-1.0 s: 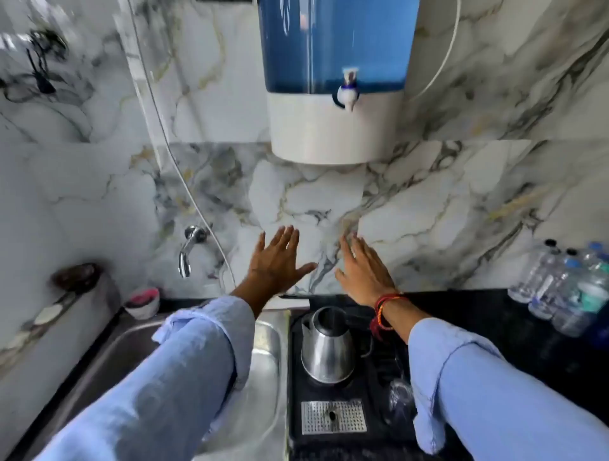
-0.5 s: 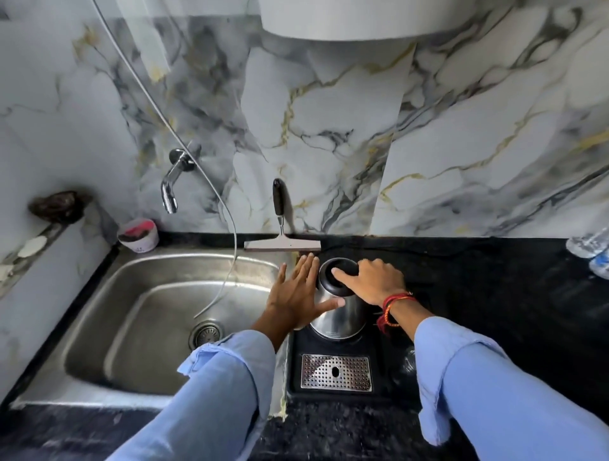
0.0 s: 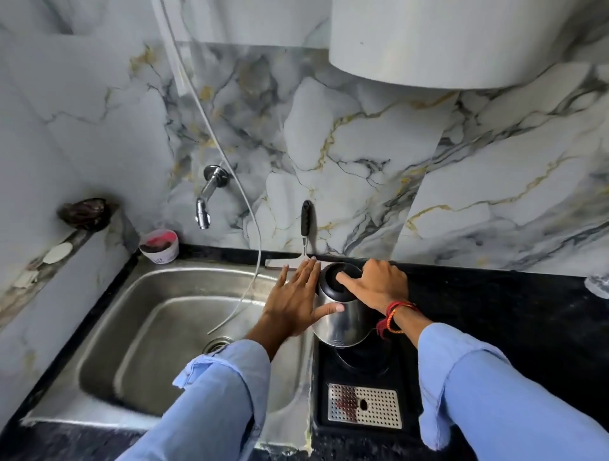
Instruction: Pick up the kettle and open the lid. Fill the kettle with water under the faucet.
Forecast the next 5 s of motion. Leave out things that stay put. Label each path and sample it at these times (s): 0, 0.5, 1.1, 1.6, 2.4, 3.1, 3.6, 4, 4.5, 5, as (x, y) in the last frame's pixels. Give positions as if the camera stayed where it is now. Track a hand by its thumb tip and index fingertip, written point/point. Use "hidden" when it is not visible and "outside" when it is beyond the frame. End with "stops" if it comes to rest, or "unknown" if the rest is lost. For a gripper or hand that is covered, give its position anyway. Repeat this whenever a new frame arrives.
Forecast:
steel electric kettle with black lid: (344, 308) (224, 283) (201, 267) (199, 261) (195, 260) stops
left hand: (340, 304)/(316, 259) (216, 275)/(207, 241) (207, 213)/(197, 225) (207, 218)/(203, 225) (192, 256)/(188, 226) (189, 253)/(188, 225) (187, 252)/(187, 225) (185, 251)/(187, 225) (189, 252)/(186, 224) (189, 245)/(190, 223)
right hand: (335, 274)/(365, 284) (263, 241)/(263, 248) (234, 228)/(240, 235) (236, 224)/(241, 232) (230, 217)/(234, 236) stops

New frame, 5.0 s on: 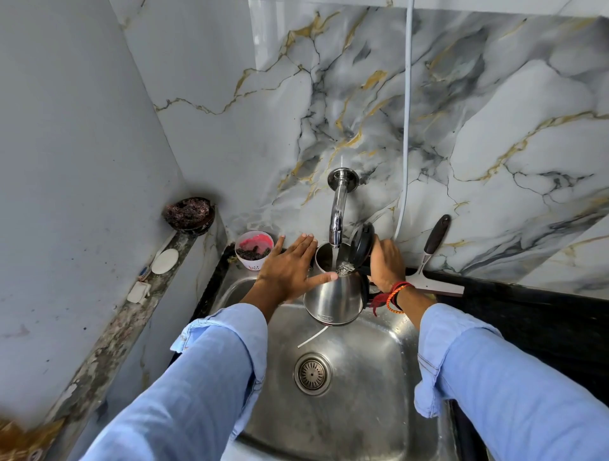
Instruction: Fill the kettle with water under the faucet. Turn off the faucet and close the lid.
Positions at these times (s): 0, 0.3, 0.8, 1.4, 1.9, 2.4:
steel electric kettle with black lid: (335, 287) (334, 286) (359, 300) (495, 341) (591, 410) (599, 413)
left hand: (334, 273)/(315, 238) (341, 236)/(332, 239) (337, 238)/(335, 258) (534, 354)/(483, 269) outside/(567, 333) outside/(553, 333)
right hand: (373, 231)/(368, 254) (372, 228)/(368, 257) (385, 246)/(389, 275) (546, 274)/(527, 308) outside/(608, 364) outside

